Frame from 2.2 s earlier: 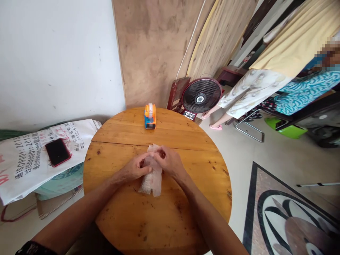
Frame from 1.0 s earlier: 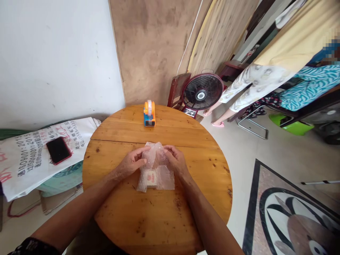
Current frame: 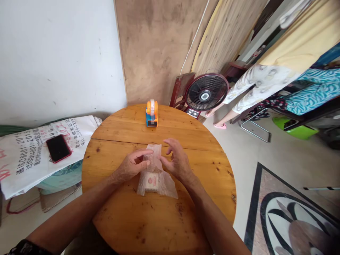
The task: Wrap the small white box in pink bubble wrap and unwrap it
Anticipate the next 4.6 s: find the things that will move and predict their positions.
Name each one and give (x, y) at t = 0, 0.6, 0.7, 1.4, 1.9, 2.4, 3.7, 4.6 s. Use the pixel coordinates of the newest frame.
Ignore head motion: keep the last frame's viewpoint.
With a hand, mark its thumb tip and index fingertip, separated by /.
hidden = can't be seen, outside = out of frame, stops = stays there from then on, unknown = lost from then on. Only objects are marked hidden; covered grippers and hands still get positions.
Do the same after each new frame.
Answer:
pink bubble wrap sheet: (155, 174) (154, 174) (154, 174) (154, 173) (155, 172) (156, 169) (156, 165) (154, 161)
left hand: (150, 162)/(153, 153) (149, 159)/(153, 155) (148, 159)/(152, 155) (153, 151)/(157, 150) (151, 151)/(155, 147) (150, 148)/(152, 144) (141, 142)/(140, 147) (134, 143)/(135, 143)
right hand: (161, 155)/(162, 143) (160, 136)/(160, 140) (159, 136)/(159, 140) (160, 136)/(161, 141) (166, 131)/(165, 135) (164, 143)/(164, 149) (172, 144)/(175, 148) (174, 145)/(174, 150)

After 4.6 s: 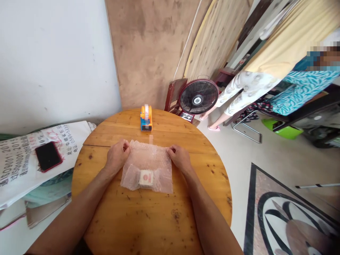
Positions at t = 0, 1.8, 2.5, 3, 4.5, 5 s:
pink bubble wrap sheet: (148, 166) (146, 187) (144, 186) (144, 184) (136, 185) (143, 185)
right hand: (168, 150)/(168, 154) (168, 150)/(168, 153) (168, 149)/(169, 152) (168, 148)/(169, 151) (139, 170)/(140, 159) (161, 164)/(160, 165)

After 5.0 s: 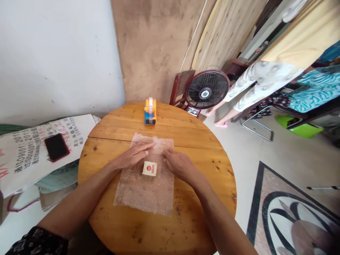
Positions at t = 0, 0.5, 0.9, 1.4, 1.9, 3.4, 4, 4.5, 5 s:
small white box with red logo: (150, 169) (150, 169) (150, 169) (150, 171) (154, 167) (178, 153) (187, 151) stops
left hand: (148, 152)/(155, 146) (144, 154)/(155, 148) (141, 156)/(155, 150) (146, 158)/(159, 156) (146, 159)/(161, 156) (153, 178)/(159, 159) (153, 178)/(159, 158) (152, 174)/(156, 157) (153, 176)/(156, 160)
right hand: (166, 158)/(165, 159) (165, 154)/(165, 154) (166, 160)/(160, 155) (158, 180)/(150, 160) (156, 175)/(150, 161) (179, 157)/(176, 148) (178, 156)/(173, 148) (161, 166)/(162, 155) (162, 164)/(162, 153)

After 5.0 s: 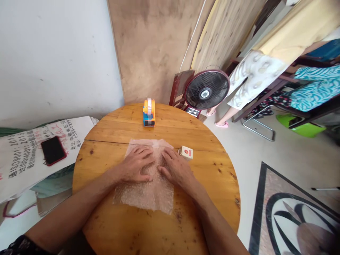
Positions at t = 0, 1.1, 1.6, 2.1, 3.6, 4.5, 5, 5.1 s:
pink bubble wrap sheet: (147, 178) (143, 175) (146, 172) (146, 176) (145, 174) (149, 173) (149, 168) (150, 159)
small white box with red logo: (186, 153) (170, 175) (158, 164) hidden (147, 163) (150, 168) stops
left hand: (151, 180)/(154, 164) (151, 180)/(157, 159) (150, 181)/(158, 149) (137, 167)/(151, 150) (134, 166)/(151, 149) (135, 195)/(151, 173) (141, 182)/(144, 184) (143, 172)/(145, 173)
right hand: (161, 167)/(160, 156) (172, 182)/(168, 165) (154, 166)/(157, 159) unknown

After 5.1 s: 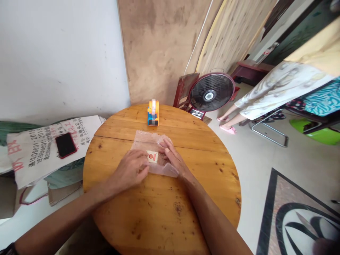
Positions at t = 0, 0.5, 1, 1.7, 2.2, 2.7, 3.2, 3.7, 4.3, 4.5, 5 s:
left hand: (146, 165)/(148, 167) (150, 154)/(149, 156) (152, 159)/(151, 159) (151, 158)/(152, 155) (138, 158)/(136, 157) (137, 157)/(130, 155) (143, 160)/(139, 162) (146, 160)/(145, 159) (151, 159)/(148, 159) (151, 159)/(148, 159) (148, 165)/(152, 162)
right hand: (165, 147)/(163, 138) (163, 154)/(162, 146) (165, 159)/(161, 152) (152, 174)/(150, 160) (153, 171)/(152, 161) (154, 171)/(149, 161) (154, 170)/(148, 160) (153, 171)/(147, 161) (153, 170)/(148, 161) (153, 169)/(148, 160) (154, 170)/(151, 151)

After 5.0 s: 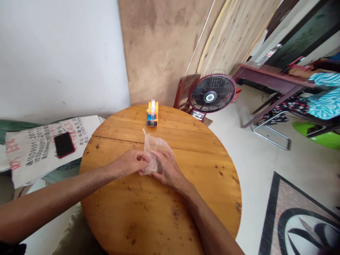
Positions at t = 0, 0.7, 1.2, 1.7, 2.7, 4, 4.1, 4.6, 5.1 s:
pink bubble wrap sheet: (156, 152) (155, 155) (158, 162) (158, 161) (158, 159) (153, 154) stops
left hand: (145, 167)/(149, 164) (147, 166)/(150, 165) (147, 166)/(150, 166) (147, 166)/(151, 167) (148, 165)/(151, 165) (147, 166)/(149, 161) (152, 166)/(149, 161) (147, 167)/(151, 156) (147, 167)/(151, 153)
right hand: (152, 172)/(148, 152) (153, 174)/(154, 151) (158, 147)/(151, 148) (159, 141)/(160, 128) (168, 169)/(174, 157) (159, 173)/(152, 153) (159, 172)/(152, 152) (161, 167)/(153, 150) (154, 170)/(152, 152)

